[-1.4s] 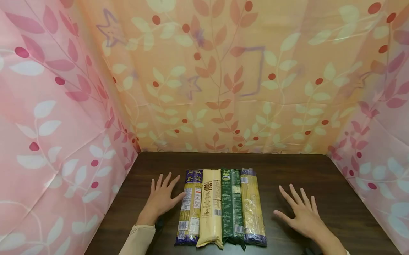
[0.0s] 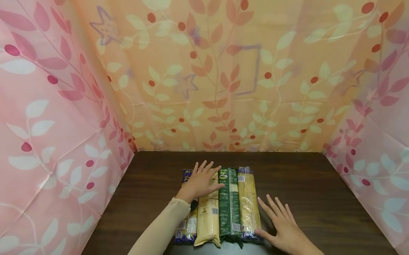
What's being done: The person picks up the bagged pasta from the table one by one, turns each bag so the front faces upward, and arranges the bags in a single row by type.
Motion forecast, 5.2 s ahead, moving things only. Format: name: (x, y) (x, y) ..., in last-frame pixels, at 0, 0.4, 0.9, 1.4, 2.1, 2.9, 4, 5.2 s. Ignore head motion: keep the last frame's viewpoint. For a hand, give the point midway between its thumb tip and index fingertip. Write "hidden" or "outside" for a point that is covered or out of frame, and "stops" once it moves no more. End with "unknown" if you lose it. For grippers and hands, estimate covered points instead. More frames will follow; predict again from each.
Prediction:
clear spaghetti bag with purple ends: (249, 204) (249, 204) (249, 204) (249, 204) (249, 204) (250, 204) (250, 199) (250, 195)
left hand: (222, 177) (232, 176) (242, 177) (249, 178) (249, 177) (249, 175) (247, 166) (242, 160)
right hand: (256, 214) (254, 218) (251, 222) (249, 223) (252, 225) (252, 225) (251, 220) (254, 218)

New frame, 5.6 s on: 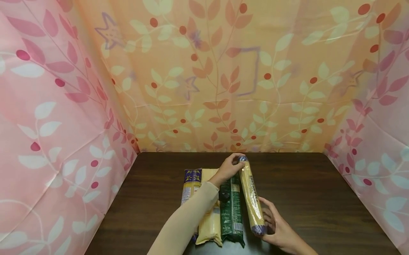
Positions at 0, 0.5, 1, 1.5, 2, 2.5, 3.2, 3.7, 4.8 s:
clear spaghetti bag with purple ends: (251, 194) (252, 193) (255, 195) (261, 194) (265, 194) stops
left hand: (245, 159) (246, 160) (248, 164) (253, 166) (256, 167) (258, 168) (254, 169) (239, 171) (235, 175)
right hand: (257, 216) (258, 215) (262, 217) (268, 215) (272, 213) (274, 213) (274, 215) (258, 214) (236, 227)

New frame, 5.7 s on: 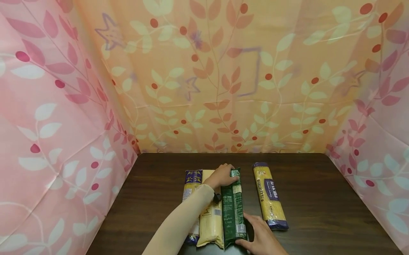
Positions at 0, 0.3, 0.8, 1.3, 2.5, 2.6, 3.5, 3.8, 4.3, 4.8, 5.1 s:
green and red Olivoila pasta bag: (234, 206) (235, 205) (237, 202) (239, 201) (243, 194) (243, 194) (244, 196) (244, 197) (245, 197) (245, 194) (245, 193)
left hand: (237, 174) (239, 172) (239, 170) (237, 167) (236, 160) stops
right hand: (238, 229) (239, 226) (240, 222) (245, 220) (246, 215) (247, 216) (250, 219) (250, 220) (251, 218) stops

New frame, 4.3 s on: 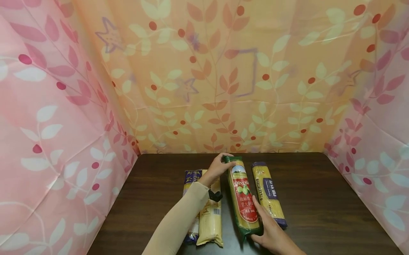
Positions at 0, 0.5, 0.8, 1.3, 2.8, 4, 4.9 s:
left hand: (234, 159) (234, 158) (235, 159) (237, 163) (238, 168) (224, 166) (215, 175)
right hand: (250, 216) (250, 215) (251, 215) (249, 214) (248, 212) (245, 214) (222, 226)

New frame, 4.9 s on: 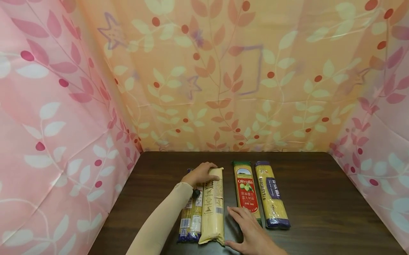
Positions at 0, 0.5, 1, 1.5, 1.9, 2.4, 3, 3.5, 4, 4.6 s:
cream yellow pasta bag: (213, 204) (213, 204) (213, 204) (213, 204) (213, 204) (217, 198) (220, 195) (220, 194) (220, 192) (222, 188)
left hand: (218, 174) (218, 175) (219, 175) (219, 173) (219, 172) (221, 163) (219, 158) (216, 158) (214, 156) (213, 151)
right hand: (224, 226) (217, 230) (216, 229) (215, 228) (215, 227) (221, 220) (224, 213) stops

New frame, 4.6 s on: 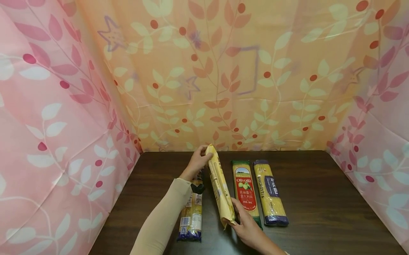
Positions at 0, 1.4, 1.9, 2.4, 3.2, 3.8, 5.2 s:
left hand: (212, 151) (213, 151) (212, 154) (213, 156) (214, 159) (215, 162) (215, 164)

